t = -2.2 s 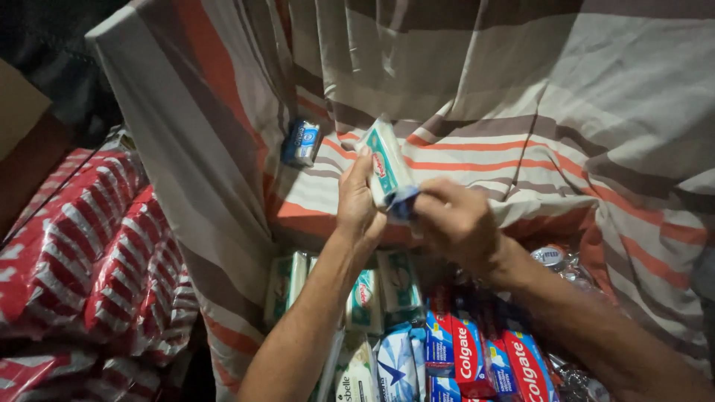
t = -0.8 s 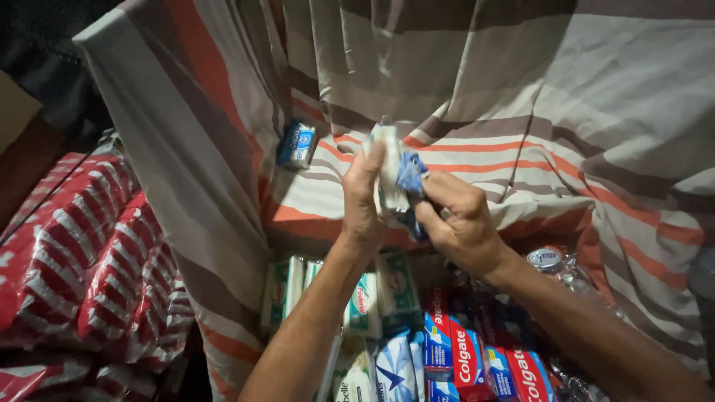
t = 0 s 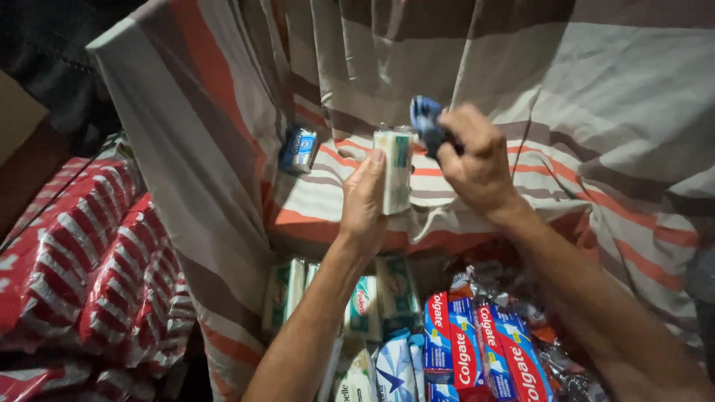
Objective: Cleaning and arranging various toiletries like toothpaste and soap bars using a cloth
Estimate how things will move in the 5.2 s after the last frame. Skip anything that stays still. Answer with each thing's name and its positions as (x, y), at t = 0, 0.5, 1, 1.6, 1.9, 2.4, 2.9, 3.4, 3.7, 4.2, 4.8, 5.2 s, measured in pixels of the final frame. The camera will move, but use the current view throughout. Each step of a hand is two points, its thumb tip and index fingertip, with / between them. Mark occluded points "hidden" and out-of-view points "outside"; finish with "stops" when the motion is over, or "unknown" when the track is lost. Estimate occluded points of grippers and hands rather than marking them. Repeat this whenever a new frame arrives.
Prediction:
blue cloth: (428, 123) (411, 109) (397, 125) (396, 204) (411, 200) (397, 203) (384, 166) (394, 192) (404, 130) (419, 172) (417, 164) (413, 144)
left hand: (383, 150)/(401, 147) (387, 154)/(404, 155) (389, 153)/(402, 145) (370, 153)/(379, 138) (360, 150)/(379, 140) (356, 150)/(379, 144) (362, 153)/(378, 146) (366, 150)/(387, 146) (346, 145)/(385, 152) (383, 150)/(393, 154) (375, 147)/(389, 154) (377, 147)/(389, 156)
right hand: (447, 143)/(438, 131) (439, 123)/(417, 117) (420, 135)/(410, 145) (405, 220)/(411, 223) (404, 221)/(426, 216) (398, 218)/(411, 215) (399, 178)/(386, 171) (409, 215)/(397, 200) (415, 151)/(398, 142) (428, 175)/(429, 187) (421, 195)/(411, 192) (422, 165)/(407, 152)

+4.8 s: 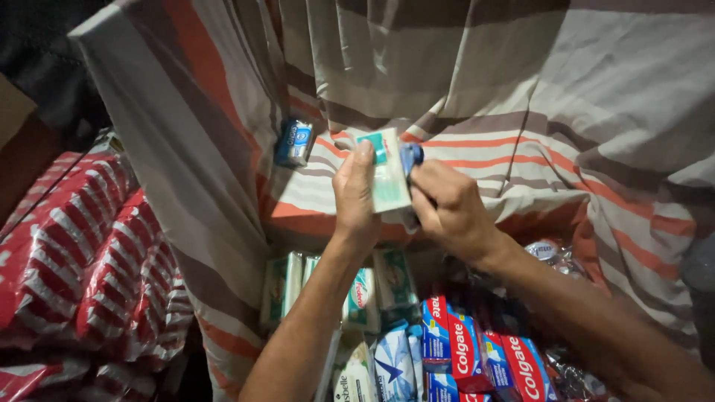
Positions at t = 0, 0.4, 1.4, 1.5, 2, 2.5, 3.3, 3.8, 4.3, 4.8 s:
blue cloth: (412, 159) (408, 139) (404, 165) (412, 177) (380, 138) (367, 137) (413, 118) (426, 191) (425, 179) (408, 166)
white soap bar in teal wrapper: (385, 170) (387, 172) (388, 175) (389, 175) (402, 185) (403, 187) (400, 177) (397, 176) (389, 174) (380, 165)
left hand: (370, 142)/(384, 149) (372, 142)/(384, 151) (376, 146)/(384, 151) (382, 148)/(387, 150) (401, 164)/(391, 147) (406, 163)/(396, 150) (403, 162)/(394, 152) (396, 160)/(389, 151) (380, 155)/(378, 149) (383, 141)/(357, 131)
right hand: (416, 190)/(407, 187) (417, 160)/(401, 147) (415, 198)/(396, 180) (424, 200)/(404, 190) (399, 152)/(382, 143) (395, 156)/(382, 150) (440, 137)/(420, 132) (431, 191)/(411, 186) (419, 180)/(408, 175) (395, 174)/(396, 158)

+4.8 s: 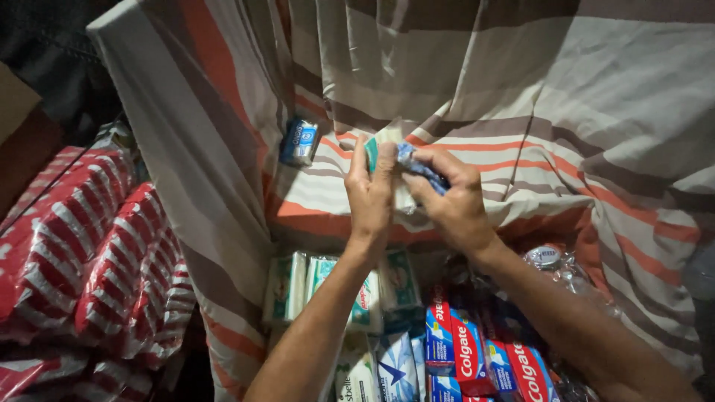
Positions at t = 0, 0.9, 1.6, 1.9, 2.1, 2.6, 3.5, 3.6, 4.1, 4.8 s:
blue cloth: (417, 166) (403, 189) (421, 160) (373, 161) (389, 117) (407, 141) (392, 195) (389, 176) (391, 172) (382, 200)
white soap bar in teal wrapper: (388, 165) (388, 166) (383, 170) (377, 168) (384, 170) (387, 169) (375, 164) (372, 162) (378, 156) (379, 156)
left hand: (393, 141)/(366, 131) (377, 145)/(381, 138) (364, 145)/(385, 143) (360, 146)/(374, 139) (368, 148)/(381, 143) (363, 142)/(374, 128) (347, 143)/(374, 140) (337, 140)/(373, 134) (349, 134)/(380, 131) (355, 139)/(386, 135)
right hand: (404, 175)/(405, 159) (408, 220)/(397, 196) (431, 175)/(420, 161) (394, 190)/(374, 178) (407, 139)/(392, 132) (411, 165)/(403, 170) (406, 203)/(396, 200) (407, 194)/(394, 186) (406, 184)/(393, 169) (382, 206)/(382, 197)

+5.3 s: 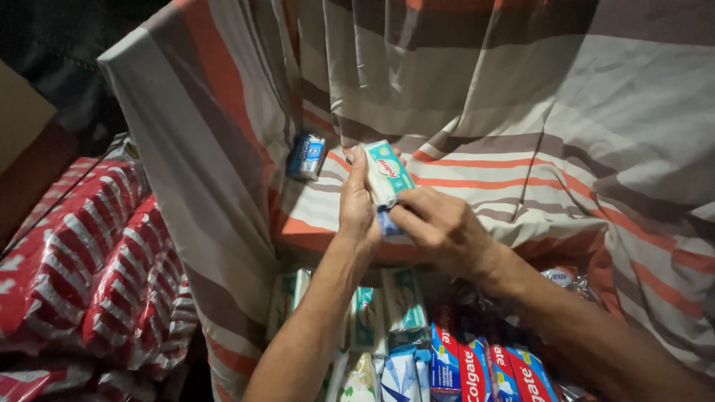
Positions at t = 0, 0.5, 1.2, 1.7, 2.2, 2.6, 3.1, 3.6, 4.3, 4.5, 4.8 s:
blue cloth: (390, 219) (431, 173) (414, 159) (432, 194) (433, 199) (475, 137) (470, 130) (452, 172) (435, 165) stops
white soap bar in teal wrapper: (387, 174) (398, 177) (412, 188) (402, 180) (395, 177) (435, 164) (436, 161) (423, 160) (342, 154) (340, 156) (336, 152)
left hand: (362, 151)/(386, 151) (374, 146)/(398, 155) (398, 153)/(408, 153) (379, 153)/(391, 153) (371, 152)/(386, 153) (419, 172)/(395, 141) (431, 173)/(421, 155) (431, 195)/(397, 151) (358, 164)/(335, 150) (359, 173)/(334, 163) (349, 166)/(337, 163)
right hand: (389, 222)/(394, 215) (423, 178)/(413, 161) (429, 167)/(420, 163) (424, 197)/(429, 205) (409, 205)/(413, 214) (461, 145)/(461, 141) (458, 133)/(445, 153) (425, 150)/(430, 170) (429, 167)/(430, 177) stops

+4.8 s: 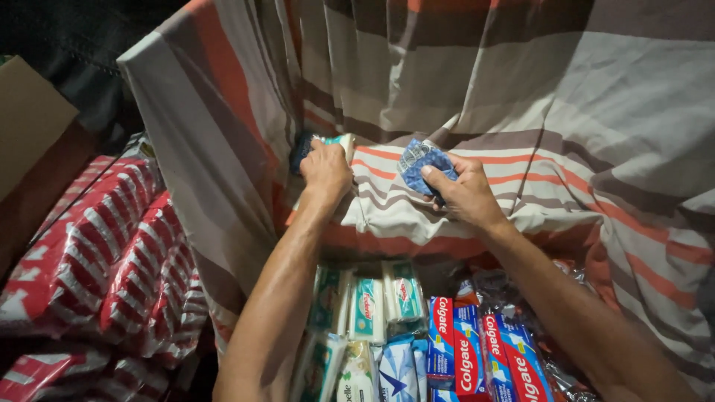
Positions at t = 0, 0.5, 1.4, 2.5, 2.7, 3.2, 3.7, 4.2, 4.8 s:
blue cloth: (423, 166) (423, 168) (422, 170) (399, 152) (394, 194) (391, 153) (400, 137) (416, 162) (442, 169)
white soap bar in teal wrapper: hidden hidden (318, 260) (391, 174) (392, 169) (390, 169) (392, 172) (392, 175) (399, 179)
left hand: (348, 165)/(337, 162) (339, 263)/(336, 230) (324, 261)/(300, 226) (378, 146)/(397, 158) (376, 147)/(395, 161) (378, 141)/(399, 148) (387, 146)/(396, 133) (407, 146)/(401, 134) (423, 175)/(403, 136)
right hand: (420, 168)/(419, 178) (419, 171)/(418, 181) (435, 159)/(423, 171) (413, 167)/(396, 164) (406, 215)/(391, 202) (410, 172)/(394, 167) (409, 155)/(400, 146) (429, 170)/(411, 163) (452, 163)/(426, 160)

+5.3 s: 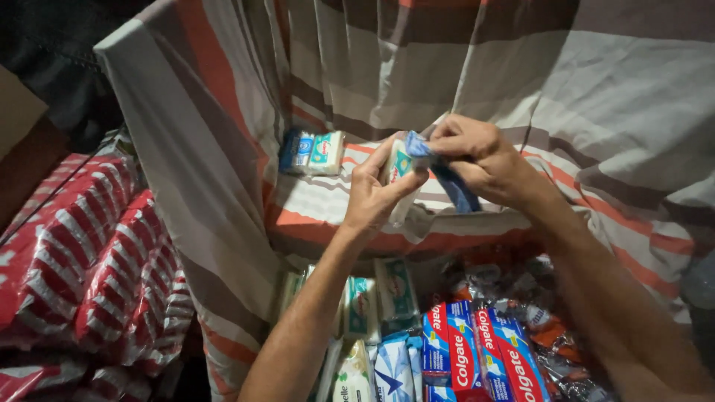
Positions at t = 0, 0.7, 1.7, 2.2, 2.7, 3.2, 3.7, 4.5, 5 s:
blue cloth: (440, 168) (448, 171) (417, 157) (416, 156) (412, 155) (412, 157) (415, 167) (399, 194) (396, 182)
white soap bar in teal wrapper: (403, 176) (401, 177) (404, 184) (404, 185) (402, 184) (403, 184) (387, 169) (378, 163) (374, 165)
left hand: (428, 176)/(404, 133) (430, 169)/(407, 139) (397, 154)/(401, 135) (397, 156)/(400, 135) (395, 150)/(401, 134) (394, 153)/(397, 136) (369, 149)/(370, 135) (363, 150)/(363, 143) (358, 145)/(361, 134)
right hand: (446, 162)/(423, 165) (449, 155)/(434, 161) (417, 197)/(407, 164) (416, 175)/(407, 159) (417, 169)/(404, 164) (421, 176)/(410, 162) (429, 184)/(414, 174) (404, 204)/(394, 200) (399, 199)/(398, 192)

